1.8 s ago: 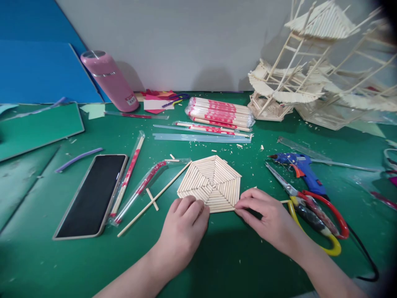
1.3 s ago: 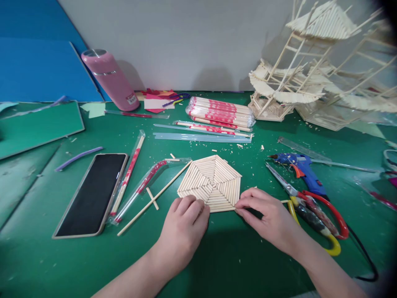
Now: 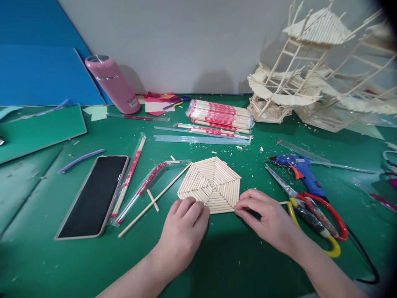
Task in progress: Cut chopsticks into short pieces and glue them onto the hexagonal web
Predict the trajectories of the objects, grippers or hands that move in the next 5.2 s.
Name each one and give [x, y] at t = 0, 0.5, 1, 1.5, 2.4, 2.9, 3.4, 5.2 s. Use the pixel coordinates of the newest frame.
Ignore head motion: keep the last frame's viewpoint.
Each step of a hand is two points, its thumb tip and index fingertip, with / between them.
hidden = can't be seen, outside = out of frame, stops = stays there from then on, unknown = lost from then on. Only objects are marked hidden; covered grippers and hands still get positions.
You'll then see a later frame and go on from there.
long wooden chopstick: [242, 209] [244, 212] [246, 211] [245, 208] [242, 209] [242, 208] [242, 208] [246, 180]
left hand: [207, 215]/[210, 213] [211, 219]/[215, 208] [212, 218]/[215, 211] [208, 219]/[213, 214] [208, 215]/[213, 214] [206, 215]/[212, 212] [206, 216]/[212, 213] [220, 206]/[222, 221]
right hand: [240, 209]/[235, 214] [242, 212]/[238, 217] [242, 211]/[239, 216] [241, 208]/[237, 213] [242, 209]/[239, 213] [242, 208]/[239, 214] [241, 209]/[240, 215] [322, 223]/[318, 204]

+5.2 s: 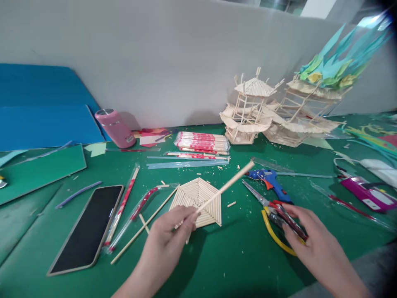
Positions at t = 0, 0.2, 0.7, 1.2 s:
long wooden chopstick: [217, 194] [198, 154] [214, 157] [227, 174]
scissors with red and yellow handles: [277, 214] [276, 212] [264, 218] [246, 222]
left hand: [198, 216]/[200, 229] [190, 191]/[196, 194] [205, 185]/[214, 191] [212, 195]/[217, 202]
right hand: [287, 225]/[283, 209] [287, 230]/[285, 211] [261, 233]/[261, 207] [248, 246]/[247, 207]

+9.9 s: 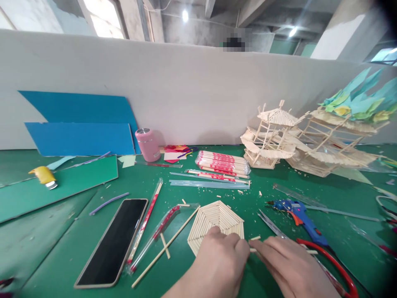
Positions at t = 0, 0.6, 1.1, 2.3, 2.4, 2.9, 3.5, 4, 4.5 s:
long wooden chopstick: [252, 250] [245, 245] hidden [235, 202] stops
short cut chopstick piece: hidden hidden hidden [222, 245] [224, 248] [233, 263] [225, 262] stops
left hand: [240, 258]/[242, 263] [236, 250]/[238, 261] [243, 235]/[240, 246] [223, 260]/[226, 239] [227, 276]/[231, 248] [213, 269]/[214, 254] [211, 265]/[213, 257] [212, 261]/[213, 259] [212, 260]/[213, 258]
right hand: [261, 257]/[247, 247] [255, 252]/[245, 253] [276, 267]/[269, 285] [232, 255]/[222, 251] [233, 281]/[223, 280] [250, 269]/[243, 264] [242, 266]/[236, 264] [242, 266]/[235, 263] [242, 265]/[234, 256]

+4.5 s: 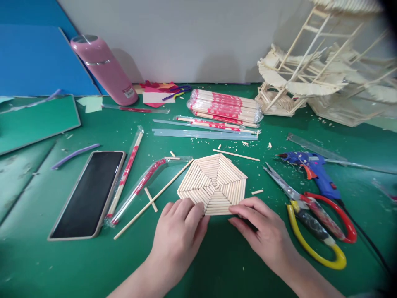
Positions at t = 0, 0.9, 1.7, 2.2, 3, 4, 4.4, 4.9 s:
right hand: [237, 219]/[229, 211] [240, 216]/[234, 217] [237, 214]/[235, 219] [236, 214]/[234, 219] [237, 215]/[234, 219] [242, 218]/[240, 215] [241, 216]/[236, 218] [239, 215]/[236, 220]

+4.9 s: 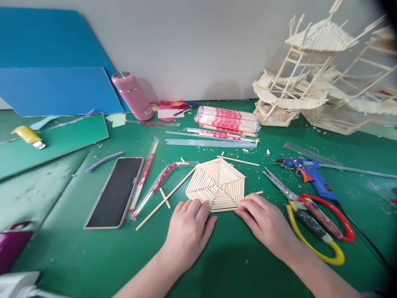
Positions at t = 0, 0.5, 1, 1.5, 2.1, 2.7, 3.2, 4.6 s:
short cut chopstick piece: [223, 210] [228, 214] [224, 241] [219, 243] [221, 249] [198, 239] [199, 237] [200, 236]
blue hot glue gun: [309, 170] [309, 170] [308, 166] [312, 186] [264, 219] [261, 218] [259, 219] [266, 220]
left hand: [213, 215]/[211, 210] [216, 216]/[221, 221] [213, 239]/[215, 247] [209, 248]/[212, 259] [208, 252]/[217, 254] [197, 223]/[204, 212] stops
right hand: [241, 211]/[239, 216] [286, 186]/[283, 183] [313, 180]/[316, 181] [317, 205]/[304, 199] [267, 239]/[260, 235] [264, 240]/[254, 224] [260, 241]/[252, 226] [266, 241]/[259, 228]

